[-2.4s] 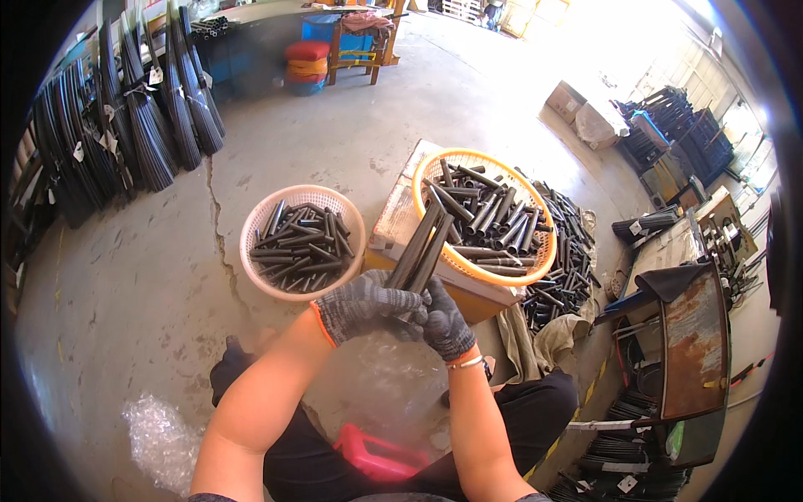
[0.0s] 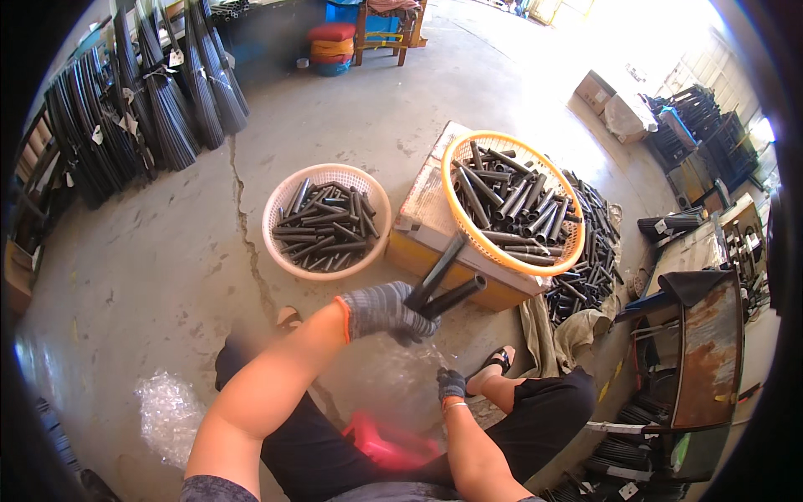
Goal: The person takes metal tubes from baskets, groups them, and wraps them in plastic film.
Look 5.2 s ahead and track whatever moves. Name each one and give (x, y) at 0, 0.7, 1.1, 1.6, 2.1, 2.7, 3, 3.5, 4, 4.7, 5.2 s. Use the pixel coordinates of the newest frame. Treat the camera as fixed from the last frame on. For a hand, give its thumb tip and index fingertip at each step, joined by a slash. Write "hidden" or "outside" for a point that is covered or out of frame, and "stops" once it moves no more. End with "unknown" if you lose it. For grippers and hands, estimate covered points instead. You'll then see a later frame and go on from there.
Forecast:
pair of black tubes: (437, 290) (356, 189) (374, 187) (355, 179) (345, 169) (438, 280) (394, 315) (321, 247) (331, 246) stops
clear plastic film strip: (438, 355) (407, 271) (393, 279) (415, 294) hidden hidden hidden hidden hidden hidden hidden
left hand: (434, 326)/(431, 321) (386, 220)/(393, 218) (389, 219)/(386, 221) (383, 200)/(390, 205) (372, 190)/(381, 193) (438, 313)/(431, 305) (368, 335)/(369, 321) (318, 272)/(315, 246) (349, 338)/(361, 308) (369, 324)/(382, 293) (370, 338)/(382, 304)
right hand: (435, 363)/(436, 366) (413, 302)/(425, 273) (402, 304)/(393, 309) (424, 320)/(433, 312) (425, 386)/(421, 377) (414, 396)/(417, 391) (400, 395)/(404, 386) (398, 391)/(403, 386) (394, 358)/(410, 342) (483, 357)/(478, 338) (535, 244)/(544, 231)

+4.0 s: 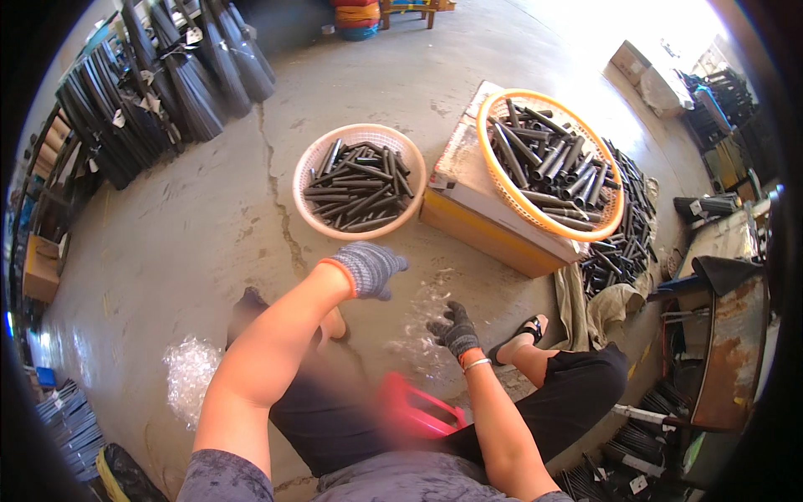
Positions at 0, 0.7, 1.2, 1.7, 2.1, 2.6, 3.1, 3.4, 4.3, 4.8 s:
pair of black tubes: hidden hidden hidden (589, 187) (597, 165) (549, 178) (571, 158) (496, 185) (449, 201) (461, 242)
left hand: (385, 296)/(399, 266) (407, 282)/(422, 251) (407, 296)/(421, 262) (415, 297)/(421, 261) (427, 291)/(431, 257) (420, 287)/(421, 254) (435, 284)/(438, 249) (496, 239)/(497, 206) (467, 193)/(466, 162) (476, 250)/(479, 234)
right hand: (429, 321)/(447, 305) (519, 327)/(515, 306) (580, 211)/(589, 199) (559, 195)/(569, 187) (605, 180)/(615, 184) (558, 199)/(565, 190) (571, 184)/(577, 180) (505, 225)/(503, 206) (566, 197)/(568, 184) (476, 245)/(485, 198)

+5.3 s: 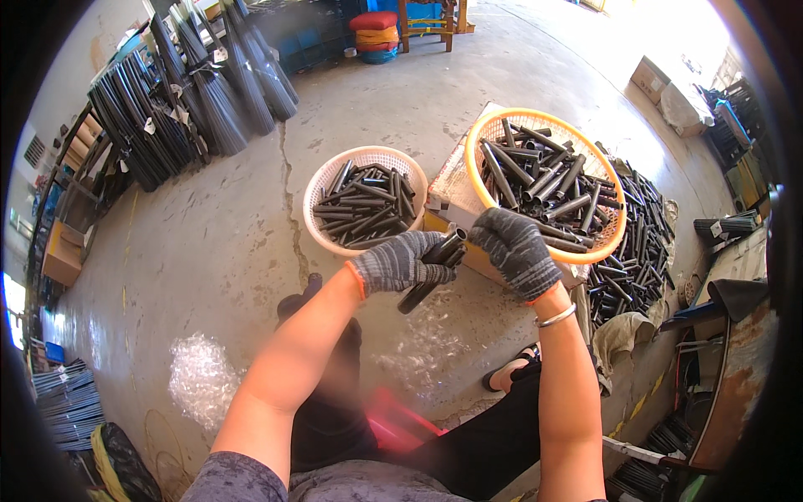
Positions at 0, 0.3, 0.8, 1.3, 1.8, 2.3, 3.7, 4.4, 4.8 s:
pair of black tubes: (432, 270) (429, 272) (415, 349) (409, 344) (391, 347) (343, 350) (328, 370) (306, 359) (333, 361)
left hand: (457, 275)/(456, 263) (449, 280)/(455, 262) (433, 346)/(445, 328) (416, 364)/(425, 318) (378, 344)/(412, 280) (353, 334)/(386, 283) (339, 359)/(363, 327) (317, 325)/(340, 308) (346, 325)/(373, 311)
right hand: (476, 235)/(479, 228) (475, 240)/(478, 214) (453, 298)/(449, 297) (444, 317)/(440, 308) (429, 308)/(423, 309) (442, 291)/(438, 298) (366, 325)/(362, 310) (434, 334)/(438, 319) (391, 320)/(387, 303)

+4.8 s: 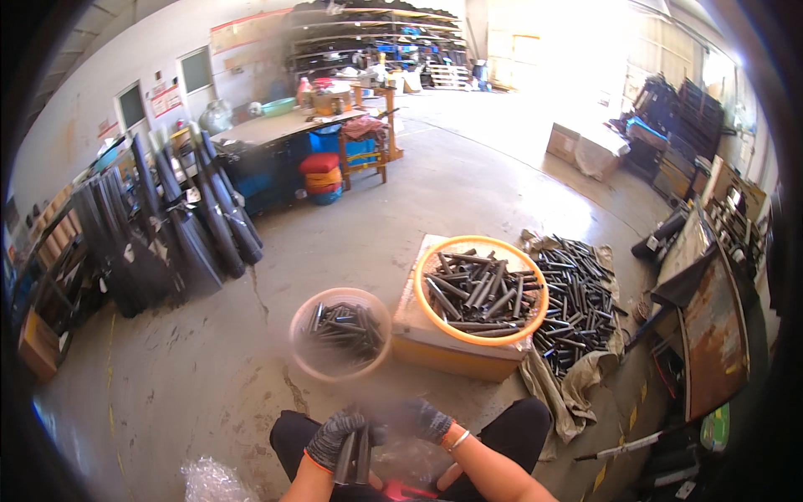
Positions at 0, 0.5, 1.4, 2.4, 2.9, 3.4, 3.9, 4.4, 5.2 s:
pair of black tubes: (355, 448) (368, 442) (373, 432) (350, 429) (351, 437) (353, 433) (366, 428) (375, 431) (360, 424)
left hand: (360, 421)/(374, 410) (371, 419)/(385, 408) (376, 419)/(382, 404) (355, 417)/(370, 405) (353, 424)/(362, 415) (357, 421)/(369, 410) (367, 421)/(379, 410) (371, 424)/(383, 415) (364, 420)/(376, 407)
right hand: (386, 419)/(380, 408) (397, 408)/(387, 394) (404, 426)/(396, 420) (416, 416)/(418, 404) (434, 430)/(431, 426) (416, 425)/(415, 422) (392, 420)/(384, 413) (394, 410)/(385, 400) (403, 428)/(401, 421)

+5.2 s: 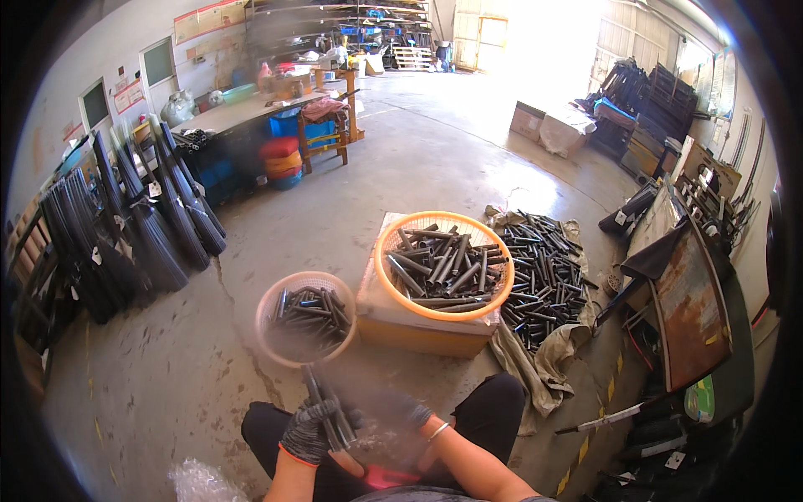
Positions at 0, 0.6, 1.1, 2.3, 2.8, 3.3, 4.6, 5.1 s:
pair of black tubes: (326, 409) (322, 405) (339, 411) (336, 416) (348, 416) (398, 401) (326, 429) (339, 424)
left hand: (329, 405)/(342, 390) (319, 408)/(336, 396) (339, 412)/(353, 403) (332, 417)/(346, 407) (352, 446)/(361, 422) (344, 436)/(341, 403) (345, 454)/(351, 439) (352, 448)/(359, 433)
right hand: (375, 411)/(372, 404) (354, 412)/(350, 404) (383, 393)/(373, 367) (381, 399)/(370, 382) (371, 403)/(362, 392) (408, 377)/(397, 379) (384, 406)/(378, 399) (362, 430)/(347, 403)

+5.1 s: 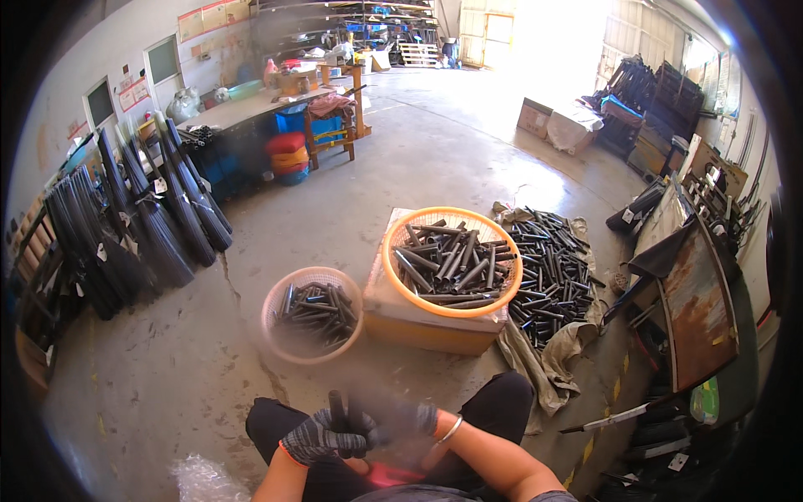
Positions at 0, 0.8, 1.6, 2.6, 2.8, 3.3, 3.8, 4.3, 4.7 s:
pair of black tubes: (346, 420) (322, 422) (323, 423) (289, 390) (216, 363) (280, 361) (305, 351) (248, 338) (289, 339)
clear plastic film strip: (373, 415) (370, 408) (394, 389) (361, 390) (365, 371) (353, 382) (365, 380) (374, 377) (341, 369)
left hand: (359, 445)/(366, 430) (347, 447)/(351, 431) (347, 443)/(352, 429) (306, 389)/(302, 378) (232, 359)/(239, 347) (286, 358)/(298, 352) (317, 344)/(325, 332) (254, 327)/(262, 318) (298, 331)/(303, 319)
right hand: (369, 427)/(355, 399) (404, 390)/(395, 385) (424, 370)/(421, 365) (398, 385)/(392, 385) (445, 373)/(450, 363) (381, 392)/(373, 387) (373, 386)/(373, 349) (415, 398)/(418, 388) (357, 379)/(350, 368)

